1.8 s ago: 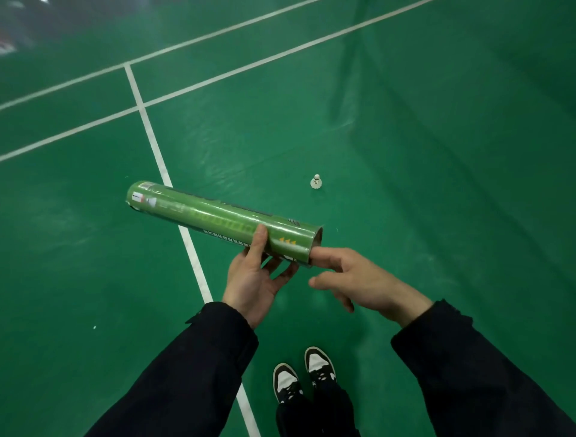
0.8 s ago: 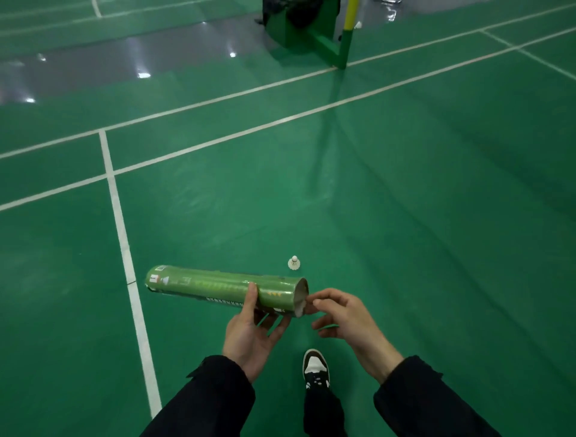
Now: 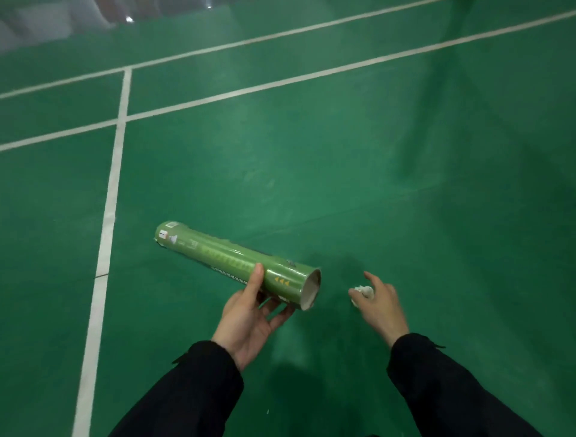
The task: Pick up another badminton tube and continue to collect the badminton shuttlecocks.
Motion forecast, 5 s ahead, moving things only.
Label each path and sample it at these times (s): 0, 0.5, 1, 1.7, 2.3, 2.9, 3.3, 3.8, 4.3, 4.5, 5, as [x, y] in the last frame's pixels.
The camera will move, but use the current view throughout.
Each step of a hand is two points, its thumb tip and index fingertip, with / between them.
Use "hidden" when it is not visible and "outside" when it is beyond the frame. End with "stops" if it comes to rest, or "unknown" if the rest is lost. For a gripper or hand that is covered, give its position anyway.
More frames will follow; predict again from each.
green shuttlecock tube: [237, 261] [186, 247] hidden hidden hidden hidden hidden hidden hidden hidden hidden
white feather shuttlecock: [364, 293] [347, 221] hidden hidden hidden hidden hidden hidden hidden hidden hidden
left hand: [261, 270]/[276, 274] [218, 240]/[249, 259] unknown
right hand: [352, 290]/[365, 274] [360, 232]/[370, 220] unknown

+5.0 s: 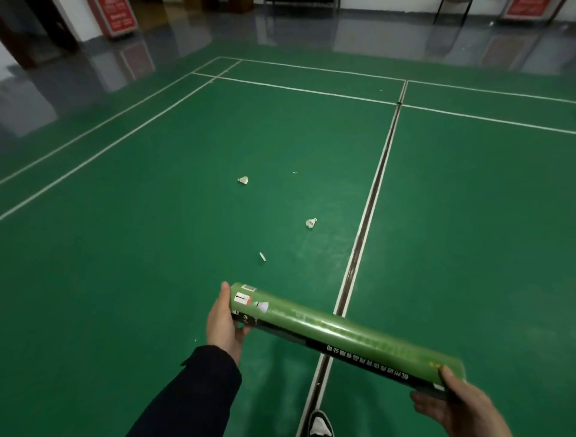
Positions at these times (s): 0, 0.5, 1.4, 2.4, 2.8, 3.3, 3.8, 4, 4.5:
green shuttlecock tube: [344, 340] [303, 238] [281, 182] [273, 229] [267, 231] [273, 234] [268, 230] [264, 226] [264, 226]
round white plastic tube cap: [263, 257] [263, 257] [263, 257] [234, 264] [230, 265] [224, 243] [227, 228] [227, 234] hidden
left hand: [230, 284]/[247, 288] [221, 223]/[232, 232] [222, 213]/[221, 220] [219, 272]/[210, 273] [230, 266]/[224, 268] [220, 244]/[224, 242] [228, 227]/[227, 225] [230, 226]/[227, 225] [234, 223]/[231, 222]
right hand: [438, 376]/[421, 384] [354, 237]/[352, 248] [301, 170]/[306, 188] [290, 222]/[288, 225] [282, 222]/[284, 226] [291, 227]/[289, 228] [287, 224]/[285, 226] stops

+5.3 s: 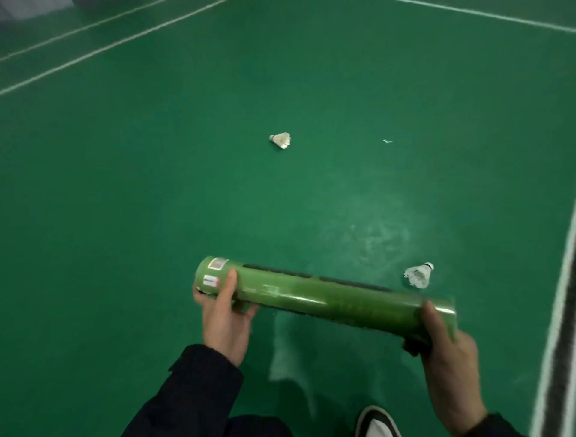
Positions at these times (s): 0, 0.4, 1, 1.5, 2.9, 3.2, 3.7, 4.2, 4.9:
green shuttlecock tube: [326, 298] [326, 266] [286, 247] [304, 249] [191, 192] [208, 141] [193, 130] [181, 134] [192, 129]
white feather shuttlecock: [419, 275] [419, 275] [416, 266] [402, 250] [256, 144] [273, 116] [247, 117] [230, 119] hidden
white feather shuttlecock: [281, 140] [281, 140] [281, 140] [281, 140] [281, 140] [281, 140] [281, 140] [263, 109] [245, 103]
left hand: [234, 273]/[220, 265] [314, 260]/[316, 260] [268, 237]/[268, 238] [293, 240]/[297, 243] [171, 188]/[186, 198] [198, 133]/[206, 143] [184, 124]/[191, 133] [169, 131]/[175, 137] [181, 124]/[187, 130]
right hand: [421, 300]/[401, 321] [458, 313]/[444, 305] [426, 276]/[421, 263] [410, 254]/[408, 242] [271, 167]/[264, 163] [280, 114]/[276, 110] [274, 129]/[273, 127] [264, 109]/[265, 106] [241, 107]/[240, 82]

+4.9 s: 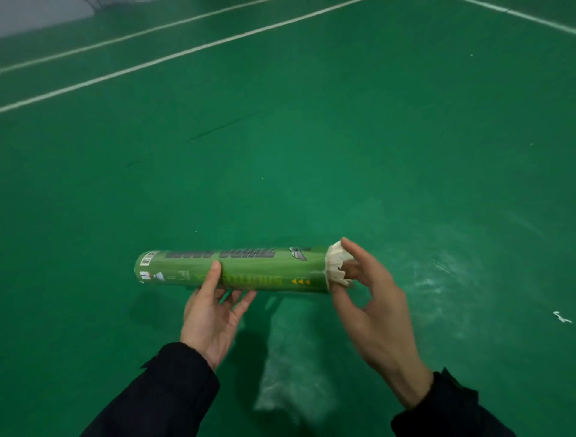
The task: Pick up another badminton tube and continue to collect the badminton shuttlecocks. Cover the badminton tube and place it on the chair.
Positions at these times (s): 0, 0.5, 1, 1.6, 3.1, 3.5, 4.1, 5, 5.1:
green shuttlecock tube: [236, 268] [233, 274] [235, 283] [235, 280] [243, 259] hidden hidden hidden hidden
white feather shuttlecock: [339, 264] [346, 273] [379, 281] [373, 262] hidden hidden hidden hidden hidden
left hand: [218, 264]/[228, 263] [219, 273]/[223, 269] [112, 266]/[103, 269] [93, 283]/[119, 275] [34, 239]/[82, 223] unknown
right hand: [332, 285]/[344, 239] [314, 297]/[352, 245] [350, 299]/[379, 252] [358, 274]/[369, 240] [359, 251]/[353, 245] unknown

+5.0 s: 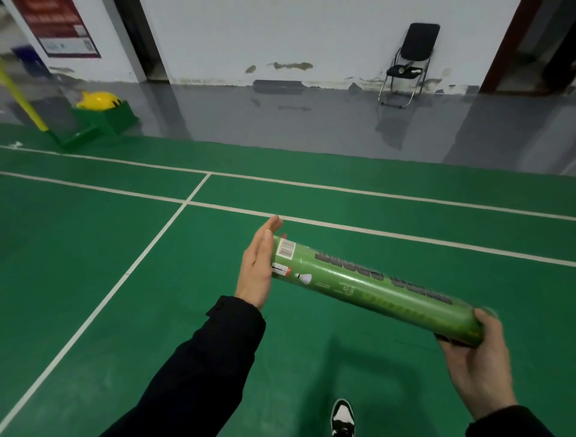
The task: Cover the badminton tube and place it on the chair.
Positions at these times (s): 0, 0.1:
green shuttlecock tube: [378, 290] [377, 264]
left hand: [269, 232]/[278, 217] [274, 205]/[286, 198]
right hand: [474, 311]/[467, 309] [466, 284]/[461, 283]

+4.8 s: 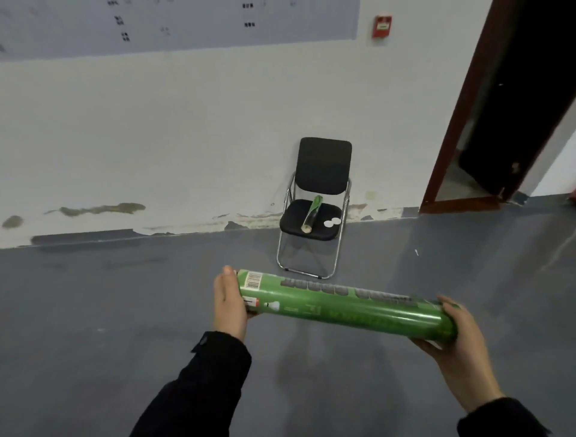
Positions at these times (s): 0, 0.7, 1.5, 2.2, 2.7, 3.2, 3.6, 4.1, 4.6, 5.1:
green shuttlecock tube: [346, 305] [310, 194] [312, 151] [313, 141] [314, 132] [313, 143] [317, 151] [325, 146] [316, 145] [302, 150]
left hand: [228, 270]/[247, 279] [262, 187]/[259, 193] [266, 146]/[272, 151] [270, 126]/[274, 125] [278, 112]/[281, 116] [274, 130]/[278, 131] [279, 149]/[281, 147] [290, 142]/[290, 140] [283, 130]/[286, 132] [271, 150]/[275, 143]
right hand: [442, 309]/[435, 300] [357, 186]/[350, 190] [344, 150]/[342, 147] [347, 152]/[342, 153] [344, 141]/[340, 138] [343, 143]/[340, 148] [347, 147]/[343, 149] [354, 145]/[351, 145] [345, 151]/[340, 154] [335, 146]/[332, 150]

